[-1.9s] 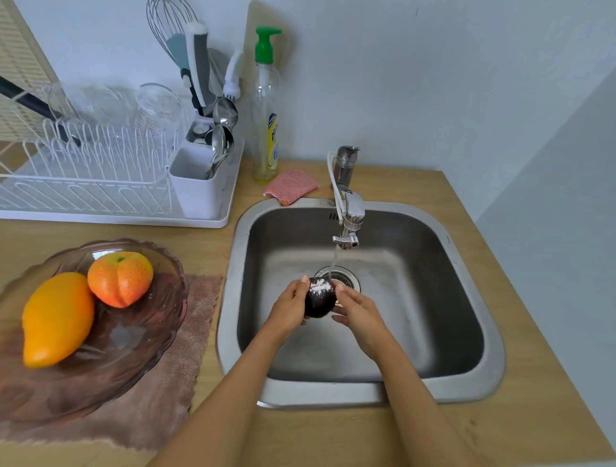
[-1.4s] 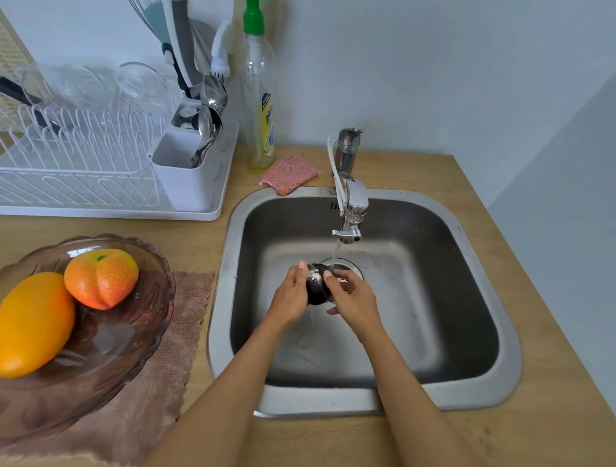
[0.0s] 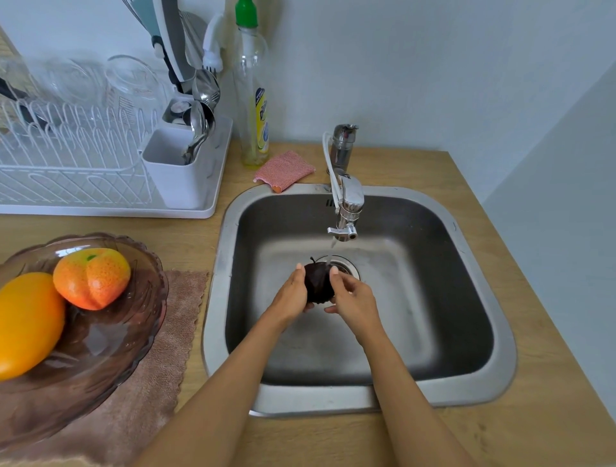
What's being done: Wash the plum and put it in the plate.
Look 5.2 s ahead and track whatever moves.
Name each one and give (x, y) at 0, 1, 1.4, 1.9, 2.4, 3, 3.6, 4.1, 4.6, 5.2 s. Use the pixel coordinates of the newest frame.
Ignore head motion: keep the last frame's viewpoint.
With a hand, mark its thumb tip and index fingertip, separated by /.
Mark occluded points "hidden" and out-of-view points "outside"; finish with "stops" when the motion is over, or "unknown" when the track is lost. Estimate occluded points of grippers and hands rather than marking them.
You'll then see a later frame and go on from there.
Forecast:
left hand: (301, 262)/(315, 277) (318, 273)/(320, 262) (308, 265)/(313, 270) (302, 259)/(312, 277) (303, 262)/(318, 285) (319, 268)/(321, 262) (314, 262)/(324, 275) (307, 258)/(316, 263) (306, 260)/(315, 266) (305, 259)/(316, 272)
right hand: (334, 269)/(326, 272) (332, 264)/(336, 272) (331, 269)/(331, 275) (325, 270)/(320, 268) (333, 265)/(323, 274) (347, 268)/(327, 293) (340, 268)/(326, 284) (327, 265)/(322, 263) (322, 267)/(318, 271) (332, 269)/(321, 273)

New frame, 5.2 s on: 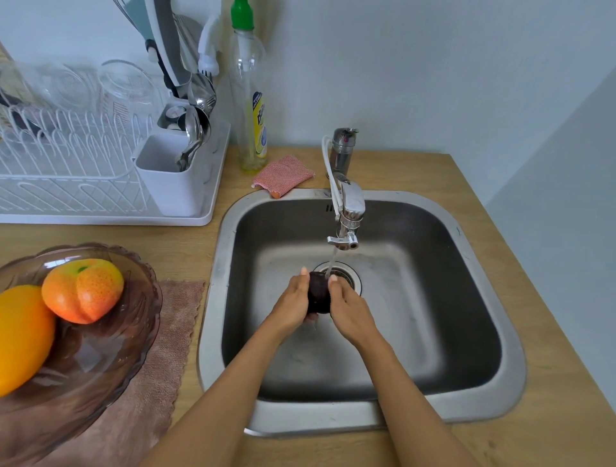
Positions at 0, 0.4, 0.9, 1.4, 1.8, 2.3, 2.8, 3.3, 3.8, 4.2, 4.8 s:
dark purple plum: (319, 293) (318, 294) (330, 297) (324, 296) (324, 299) (321, 287) (320, 295) (313, 288) (332, 286) (338, 284) (327, 293)
left hand: (305, 266)/(316, 280) (305, 267)/(317, 278) (322, 281)/(323, 274) (313, 273)/(322, 281) (313, 275)/(318, 286) (305, 259)/(318, 281) (309, 271)/(321, 289) (292, 269)/(316, 293) (317, 269)/(327, 267) (325, 279)/(328, 261) (312, 271)/(323, 282)
right hand: (332, 277)/(321, 281) (335, 276)/(319, 297) (350, 275)/(333, 299) (336, 277)/(327, 286) (340, 281)/(327, 294) (338, 270)/(333, 280) (339, 271)/(327, 281) (329, 275)/(321, 281) (354, 274)/(331, 287) (353, 279)/(326, 292) (354, 281)/(346, 280)

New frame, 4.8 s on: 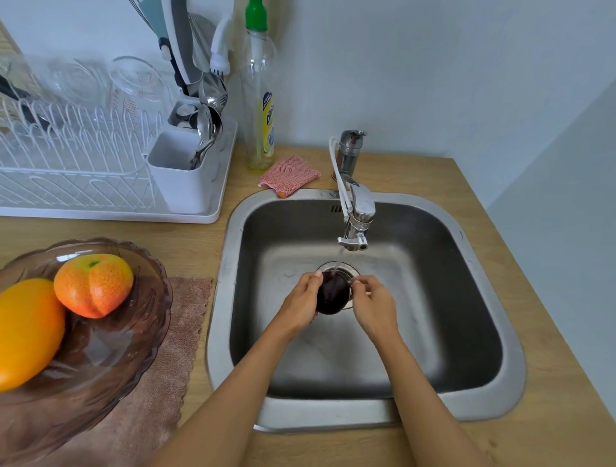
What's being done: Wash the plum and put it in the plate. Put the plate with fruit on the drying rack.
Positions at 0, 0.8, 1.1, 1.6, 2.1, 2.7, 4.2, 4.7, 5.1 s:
dark purple plum: (332, 293) (331, 300) (331, 300) (330, 298) (328, 296) (332, 293) (99, 322) (88, 343) (84, 345)
left hand: (317, 271)/(328, 282) (319, 278)/(330, 279) (320, 279)/(330, 278) (319, 277)/(330, 278) (317, 274)/(325, 280) (310, 281)/(322, 291) (52, 329)/(74, 312) (30, 377)/(52, 338) (11, 376)/(31, 338)
right hand: (358, 281)/(351, 280) (362, 128)/(349, 143) (362, 139)/(355, 142) (361, 160)/(355, 169) (351, 269)/(347, 274) (351, 282)/(343, 290) (131, 323)/(130, 295) (111, 337)/(121, 303) (118, 319)/(123, 295)

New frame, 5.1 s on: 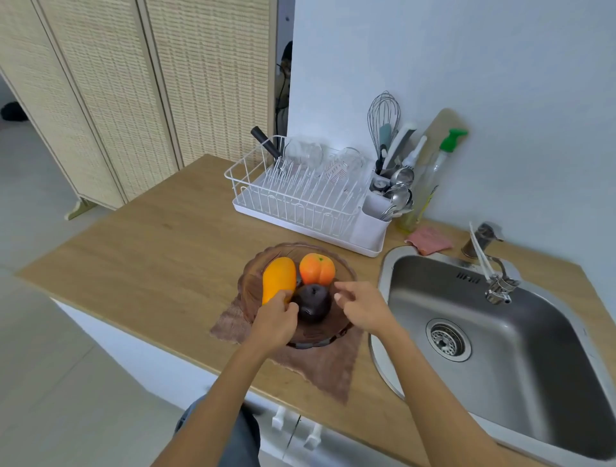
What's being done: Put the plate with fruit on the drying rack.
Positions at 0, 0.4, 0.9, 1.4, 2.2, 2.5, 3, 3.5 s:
dark purple plum: (312, 302) (312, 302) (312, 302) (309, 290) (312, 173) (318, 173) (318, 179) (318, 178)
brown glass plate with fruit: (298, 295) (298, 295) (300, 295) (296, 285) (301, 167) (308, 167) (309, 174) (310, 172)
left hand: (292, 302)/(291, 288) (264, 262)/(268, 255) (246, 267)/(256, 277) (236, 266)/(250, 265) (246, 153)/(256, 157) (259, 154)/(269, 158) (264, 157)/(273, 161) (268, 156)/(276, 166)
right hand: (339, 294)/(335, 282) (369, 284)/(362, 280) (356, 302)/(347, 303) (356, 286)/(345, 282) (352, 172)/(346, 169) (356, 173)/(349, 169) (352, 180)/(346, 179) (349, 182)/(343, 182)

